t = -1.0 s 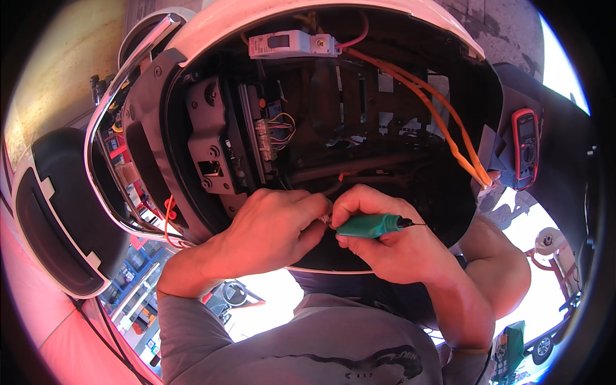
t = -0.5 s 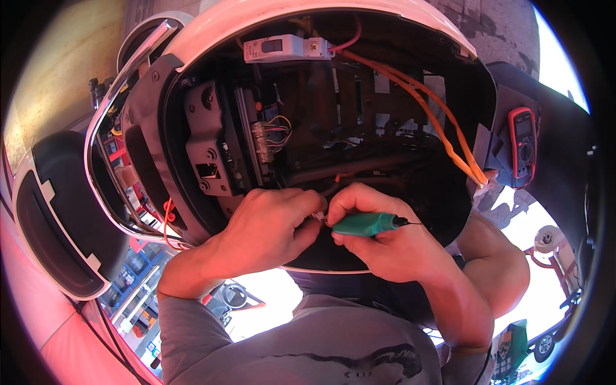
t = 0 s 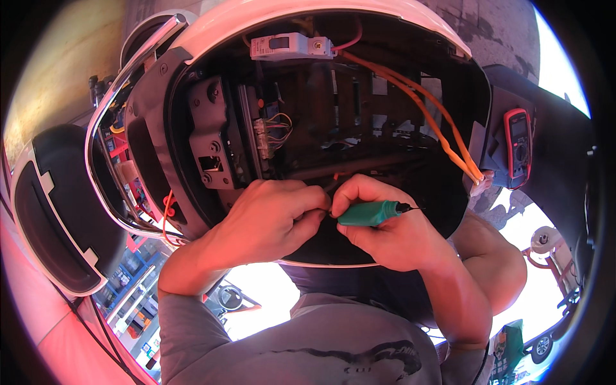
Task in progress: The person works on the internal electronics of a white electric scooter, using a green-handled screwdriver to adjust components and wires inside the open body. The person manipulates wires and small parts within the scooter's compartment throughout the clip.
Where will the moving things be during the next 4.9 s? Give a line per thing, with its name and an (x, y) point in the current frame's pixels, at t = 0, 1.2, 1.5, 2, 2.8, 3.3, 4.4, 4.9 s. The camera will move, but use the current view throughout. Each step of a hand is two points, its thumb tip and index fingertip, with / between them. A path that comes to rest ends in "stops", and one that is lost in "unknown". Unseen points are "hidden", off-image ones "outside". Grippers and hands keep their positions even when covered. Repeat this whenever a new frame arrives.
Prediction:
green-handled screwdriver: (371, 214) (369, 180) (369, 182) (372, 180) (370, 207) (375, 206) stops
left hand: (314, 217)/(319, 210) (320, 216)/(320, 210) (320, 217)/(321, 210) (312, 214)/(324, 198) (314, 210)/(307, 201) stops
right hand: (342, 228)/(340, 214) (339, 211)/(342, 182) (340, 213)/(342, 184) (339, 213)/(345, 184) (327, 218)/(336, 202) (334, 218)/(339, 201) stops

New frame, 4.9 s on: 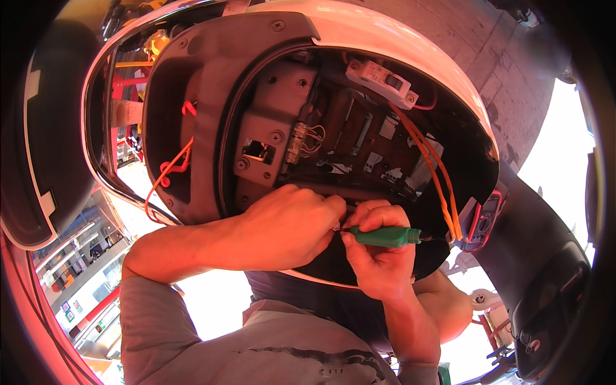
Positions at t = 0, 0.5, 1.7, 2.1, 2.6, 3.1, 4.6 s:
green-handled screwdriver: (386, 237) (386, 239) (387, 234) (387, 237) (387, 251) (390, 256) (391, 255)
right hand: (342, 239)/(361, 225) (342, 240)/(362, 229) (343, 241)/(362, 227) (343, 241)/(361, 229) (344, 241)/(361, 238) stops

